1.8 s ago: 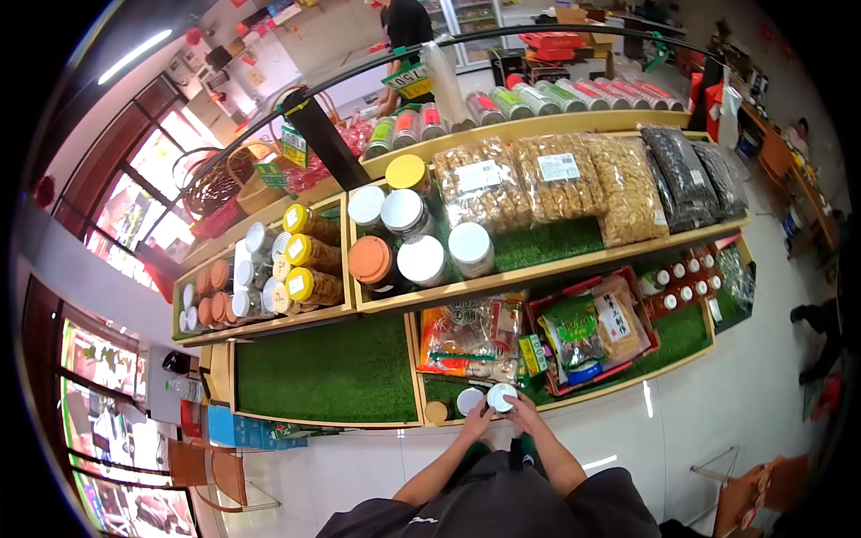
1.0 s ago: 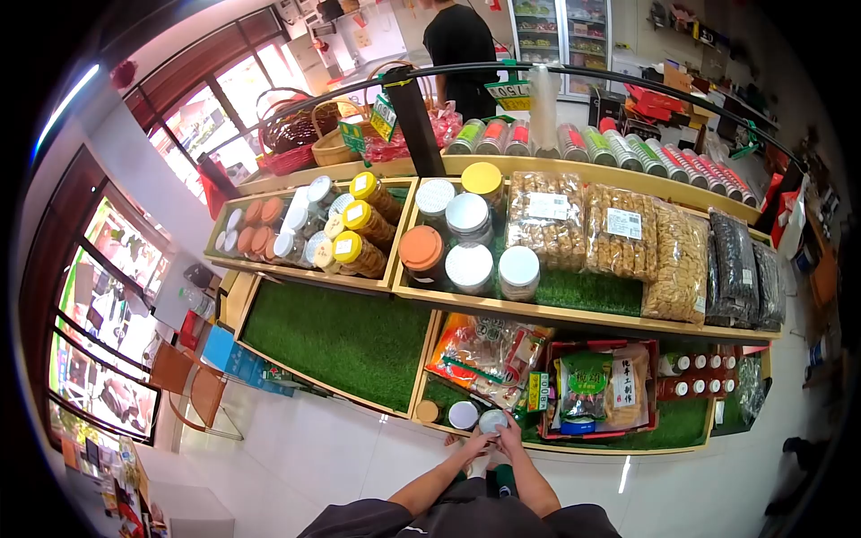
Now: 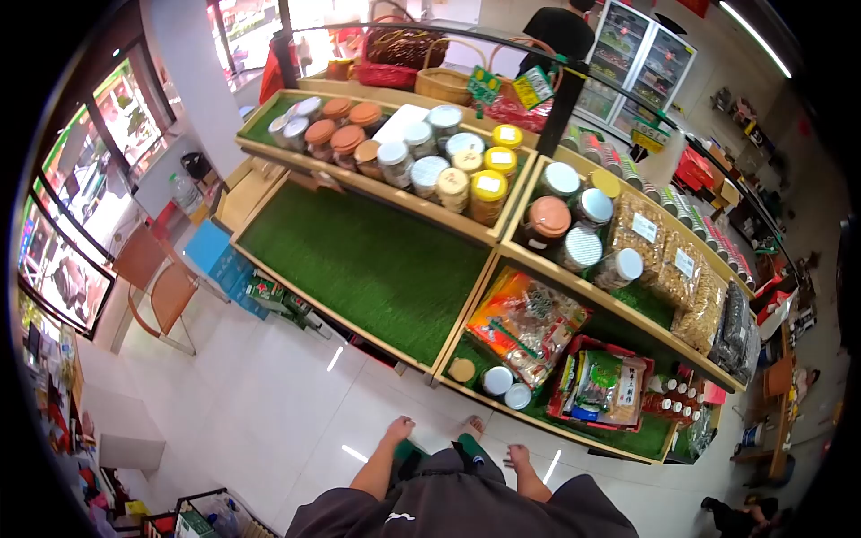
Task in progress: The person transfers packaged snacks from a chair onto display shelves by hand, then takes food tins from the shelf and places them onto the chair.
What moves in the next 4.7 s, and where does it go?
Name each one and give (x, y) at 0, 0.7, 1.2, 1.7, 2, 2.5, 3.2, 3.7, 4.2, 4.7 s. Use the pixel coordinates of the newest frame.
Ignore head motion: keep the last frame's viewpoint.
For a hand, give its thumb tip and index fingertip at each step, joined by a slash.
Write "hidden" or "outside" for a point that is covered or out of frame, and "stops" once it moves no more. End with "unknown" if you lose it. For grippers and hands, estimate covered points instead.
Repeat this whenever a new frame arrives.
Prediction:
beige tin with gold-labelled silver lid: (281, 129) (281, 129) (281, 129) (281, 129) (281, 129) (281, 129) (280, 128) (250, 135) (189, 220) (159, 259)
left hand: (414, 422)/(409, 420) (335, 474)/(336, 476) (319, 455)/(322, 458) (300, 330)/(300, 331) (278, 369)/(280, 371) (239, 375)/(243, 380) (208, 325)/(212, 332) (212, 214)/(218, 214) (185, 213)/(196, 214) (150, 255)/(161, 257)
right hand: (507, 444)/(510, 443) (423, 390)/(434, 367) (402, 366)/(419, 349) (389, 340)/(395, 344) (364, 334)/(372, 337) (269, 187)/(279, 173) (265, 131)/(280, 114) (237, 142)/(245, 122) (172, 218)/(183, 201) (146, 250)/(158, 242)

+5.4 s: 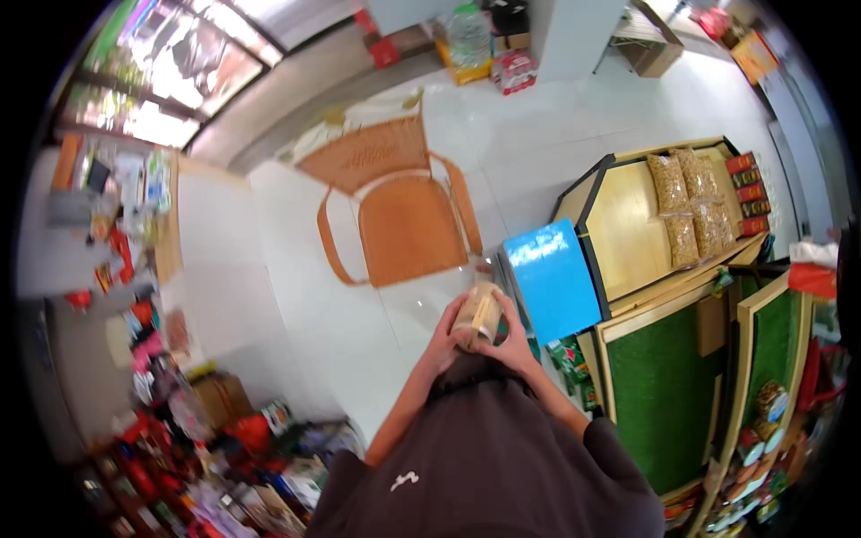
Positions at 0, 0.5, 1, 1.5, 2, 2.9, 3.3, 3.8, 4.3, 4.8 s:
beige tin with gold-labelled silver lid: (478, 317) (452, 243) (406, 217) (386, 199) stops
left hand: (471, 330)/(469, 298) (453, 244)/(446, 228) (402, 201)/(402, 204) (378, 197)/(377, 195) (377, 204)/(372, 191) (504, 378)/(520, 378) (517, 429)/(521, 426) (589, 425)/(589, 421) (722, 465)/(725, 461) (777, 403)/(777, 372)
right hand: (476, 346)/(497, 294) (452, 256)/(466, 225) (407, 207)/(417, 204) (382, 200)/(393, 191) (382, 226)/(386, 220) (443, 458)/(443, 453) (405, 450)/(403, 442) (510, 483)/(507, 478) (595, 485)/(591, 479) (598, 496)/(596, 490)

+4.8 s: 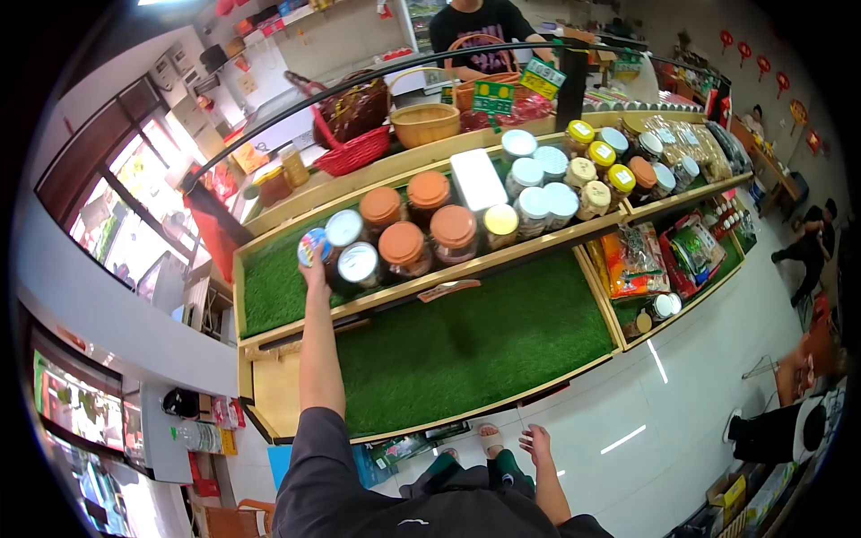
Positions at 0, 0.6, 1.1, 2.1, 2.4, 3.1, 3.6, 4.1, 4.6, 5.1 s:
snack jar with colorful blue lid: (315, 250) (314, 258) (386, 392) outside outside outside outside (272, 530) stops
left hand: (322, 243)/(308, 252) (307, 257)/(292, 261) (371, 395)/(368, 382) outside/(359, 537) outside outside outside outside (273, 534)/(282, 532) outside
right hand: (532, 427)/(530, 425) (525, 414)/(523, 414) (440, 392)/(432, 379) (366, 537)/(365, 525) outside outside outside/(273, 533) (269, 527)/(278, 520) (270, 523)/(273, 516) (289, 520)/(290, 514)

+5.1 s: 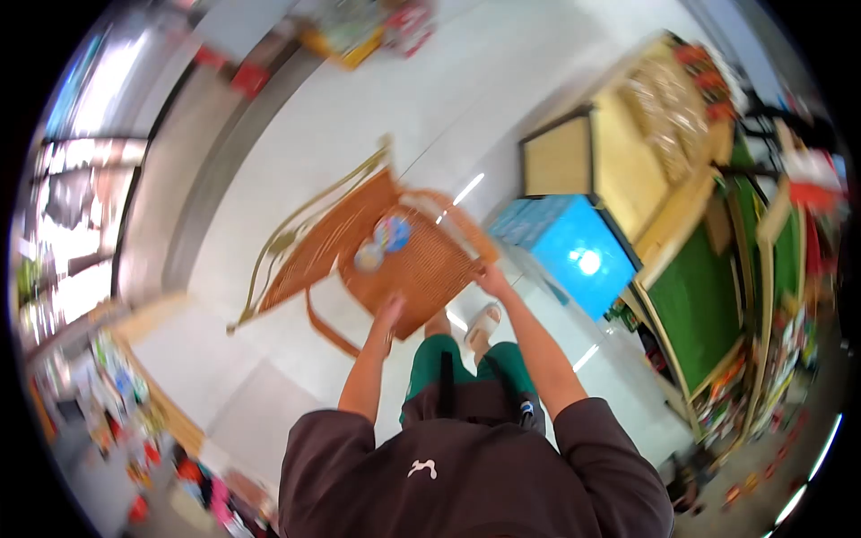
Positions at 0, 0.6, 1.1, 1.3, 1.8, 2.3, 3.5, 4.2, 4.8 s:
red and dark tin with silver lid: (783, 327) (783, 327) (783, 327) (783, 327) (783, 327) (783, 327) (739, 367) (554, 452) (486, 420)
left hand: (404, 294)/(405, 300) (516, 308)/(513, 304) (597, 404)/(595, 393) (606, 385)/(604, 372) (610, 320)/(601, 313) (762, 346)/(763, 340) (726, 376)/(720, 350) (556, 468)/(544, 454) (485, 435)/(475, 421)
right hand: (471, 272)/(473, 261) (545, 368)/(546, 363) (564, 464)/(561, 457) (556, 444)/(554, 441) (637, 405)/(631, 401) (759, 353)/(757, 345) (742, 406)/(745, 393) (577, 459)/(565, 432) (496, 426)/(483, 396)

